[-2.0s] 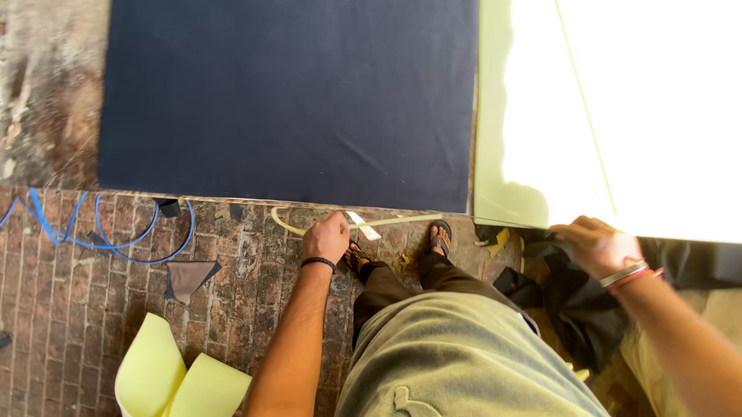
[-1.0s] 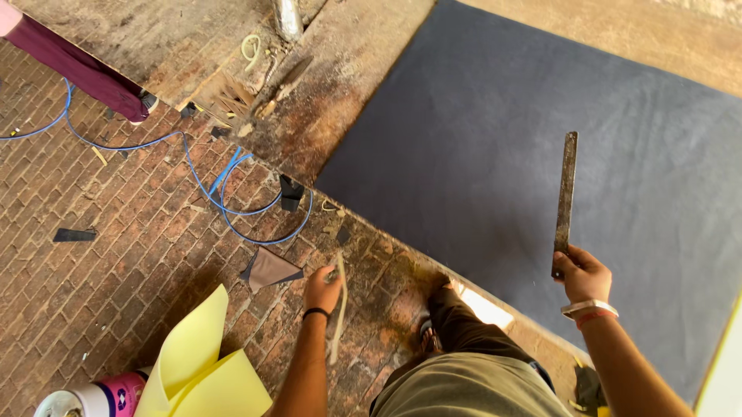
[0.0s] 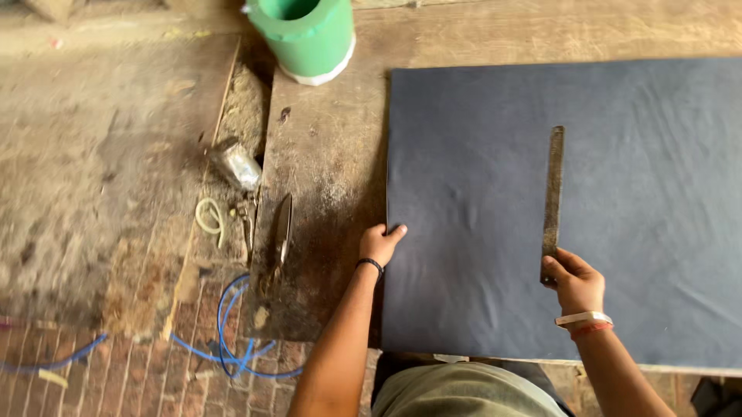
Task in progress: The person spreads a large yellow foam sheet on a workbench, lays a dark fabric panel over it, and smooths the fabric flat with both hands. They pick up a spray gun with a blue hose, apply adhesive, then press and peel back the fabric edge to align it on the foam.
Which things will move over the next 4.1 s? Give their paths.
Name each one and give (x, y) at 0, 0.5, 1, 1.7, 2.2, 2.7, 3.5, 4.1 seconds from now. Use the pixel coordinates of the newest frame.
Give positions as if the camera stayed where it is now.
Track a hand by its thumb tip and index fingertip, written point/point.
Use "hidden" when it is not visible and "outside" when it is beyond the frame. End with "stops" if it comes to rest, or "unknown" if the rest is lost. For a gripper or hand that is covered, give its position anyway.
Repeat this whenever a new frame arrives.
dark fabric panel: (580, 214) (539, 225) (538, 236) (645, 226) (600, 186) stops
metal ruler: (553, 205) (550, 238) (614, 299) outside (656, 195) (644, 178) stops
metal spray gun: (239, 183) (239, 183) (239, 183) (239, 183) (239, 183) (239, 183) (235, 177) (165, 172)
left hand: (404, 227)/(392, 234) (361, 232)/(350, 229) (375, 244)/(366, 243) (711, 244)/(686, 235) (464, 287)/(462, 283) (342, 293)/(331, 287) (268, 204)/(256, 212) (218, 209)/(216, 213)
right hand: (548, 257)/(549, 250) (536, 292)/(539, 285) (594, 354)/(599, 346) outside (683, 261)/(685, 247) (521, 219)/(528, 195) (354, 237)/(353, 228) (308, 256)/(307, 234)

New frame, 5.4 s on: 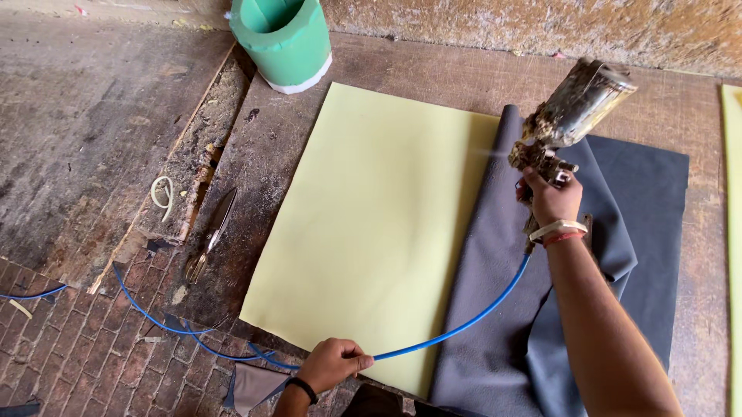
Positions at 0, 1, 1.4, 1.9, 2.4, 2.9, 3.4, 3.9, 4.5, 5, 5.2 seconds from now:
metal spray gun: (559, 133) (385, 120) (317, 217) (455, 320) (585, 197) (477, 179) (475, 294) (529, 234) (499, 142) (510, 147) (480, 177)
blue hose: (429, 342) (364, 359) outside outside (424, 394) (401, 393) outside (413, 416) (403, 374) (388, 371) (368, 379)
left hand: (369, 360)/(358, 368) (304, 382)/(296, 383) outside outside (362, 401)/(351, 394) (346, 397)/(334, 388) outside/(357, 412) (357, 415)/(346, 402) (353, 376)/(342, 370) (332, 373)/(322, 365) (313, 362)/(305, 353)
right hand: (528, 167)/(529, 168) (388, 165)/(389, 154) (344, 256)/(338, 234) (485, 356)/(472, 327) (553, 235)/(561, 215) (474, 230)/(473, 212) (491, 336)/(486, 303) (512, 284)/(518, 256) (490, 204)/(495, 178) (490, 199)/(501, 176) (481, 221)/(490, 201)

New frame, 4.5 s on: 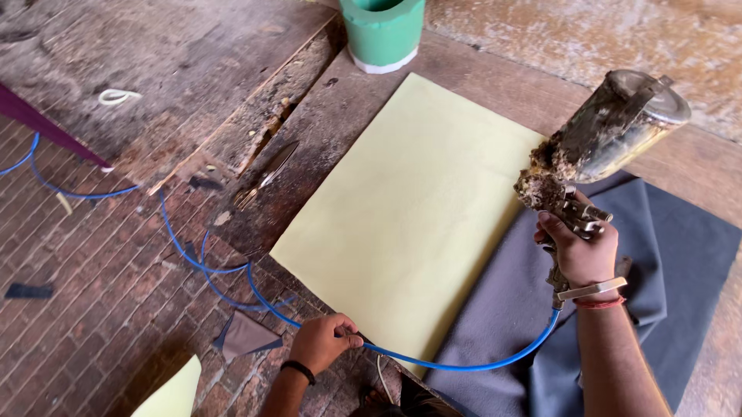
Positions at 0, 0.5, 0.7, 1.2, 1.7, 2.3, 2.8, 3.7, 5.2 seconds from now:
dark fabric panel: (603, 313) (603, 313) (603, 313) (603, 313) (603, 313) (603, 313) (603, 313) (600, 335) (449, 265)
metal ruler: (575, 323) (575, 323) (575, 323) (575, 323) (575, 323) (575, 323) (639, 361) outside hidden
metal spray gun: (574, 160) (584, 165) (544, 188) (311, 140) (271, 132) stops
blue hose: (406, 359) (393, 351) (373, 354) (244, 273) (205, 230) stops
left hand: (362, 342)/(353, 335) (344, 333)/(336, 324) (328, 319)/(323, 310) (235, 244)/(237, 239) (211, 257)/(214, 255) (314, 242)/(320, 241) (484, 384)/(486, 367) outside/(567, 406) (290, 269)/(283, 265)
right hand: (544, 218)/(554, 197) (545, 214)/(561, 196) (529, 232)/(542, 218) (302, 165)/(313, 168) (274, 162)/(300, 151) (466, 348)/(487, 354) (585, 400)/(610, 405) (565, 284)/(582, 265) (469, 126)/(456, 117)

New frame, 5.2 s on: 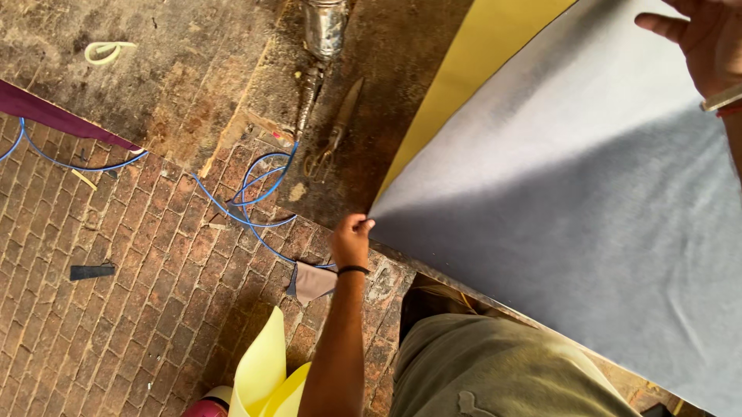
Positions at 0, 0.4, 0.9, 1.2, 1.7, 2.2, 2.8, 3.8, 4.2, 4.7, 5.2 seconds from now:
dark fabric panel: (603, 203) (576, 203) (610, 198) (623, 200) (627, 196) (604, 174) (587, 218) stops
left hand: (372, 221)/(362, 218) (389, 226)/(385, 210) (462, 180)/(451, 142) (525, 215)/(519, 177) (566, 118)/(554, 86) (573, 85)/(577, 35) outside (613, 91)/(615, 44) (472, 112)/(456, 72) (508, 167)/(501, 126) (572, 208)/(584, 168)
right hand: outside (626, 52)/(624, 8) (541, 138)/(551, 97) (488, 155)/(508, 126) (529, 150)/(529, 139) (622, 63)/(666, 34) (623, 55)/(664, 27) (688, 74)/(735, 43) (682, 66)/(722, 41) (532, 274)/(543, 238) (594, 199)/(630, 176)

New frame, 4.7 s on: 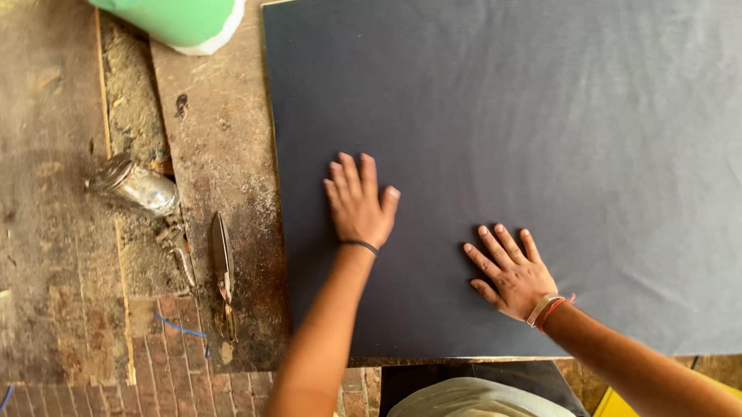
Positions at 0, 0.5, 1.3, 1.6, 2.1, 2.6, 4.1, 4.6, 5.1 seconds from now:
dark fabric panel: (522, 174) (522, 174) (522, 174) (522, 174) (522, 174) (522, 174) (396, 154) (403, 160) (408, 179)
left hand: (393, 189)/(362, 157) (471, 196)/(459, 153) (501, 75)/(484, 32) (575, 300)/(579, 255) (473, 280)/(460, 247) (456, 345)/(446, 309) (354, 294)/(353, 289) (353, 304)/(334, 285) (376, 297)/(378, 275)
right hand: (472, 279)/(462, 239) (484, 178)/(504, 136) (491, 12)/outside (495, 13)/outside (485, 305)/(480, 269) (541, 310)/(550, 285) (706, 204)/(699, 195) (525, 261)/(521, 239) (524, 298)/(525, 295)

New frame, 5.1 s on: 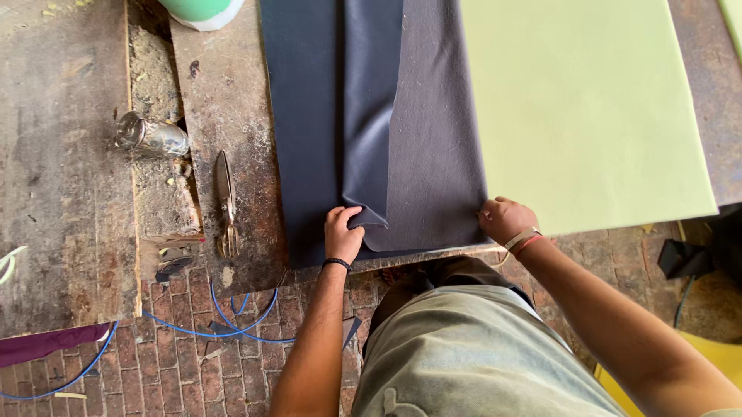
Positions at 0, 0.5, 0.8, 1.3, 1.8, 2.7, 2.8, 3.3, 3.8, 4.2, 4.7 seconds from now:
metal spray gun: (160, 139) (160, 139) (160, 139) (160, 139) (160, 139) (163, 155) (163, 155) (158, 134) (145, 132) outside (361, 116)
blue hose: (232, 330) (232, 330) (232, 330) (232, 330) (232, 330) (232, 330) (232, 330) (232, 330) (232, 330) (53, 210) (298, 296)
left hand: (357, 230)/(358, 210) (362, 234)/(354, 212) (357, 240)/(350, 217) (297, 233)/(294, 218) (198, 200)/(188, 192) (196, 157)/(137, 135) (193, 159)/(136, 138) (181, 134)/(130, 120) (164, 131)/(124, 117) outside (296, 145)/(275, 100)
right hand: (483, 215)/(485, 215) (465, 188)/(467, 189) (447, 150)/(446, 149) (364, 174)/(367, 177) (228, 156)/(238, 157) (279, 211)/(283, 209) (277, 217)/(281, 215) (253, 208)/(260, 205) (241, 218)/(250, 214) (162, 210)/(170, 156) (347, 181)/(363, 148)

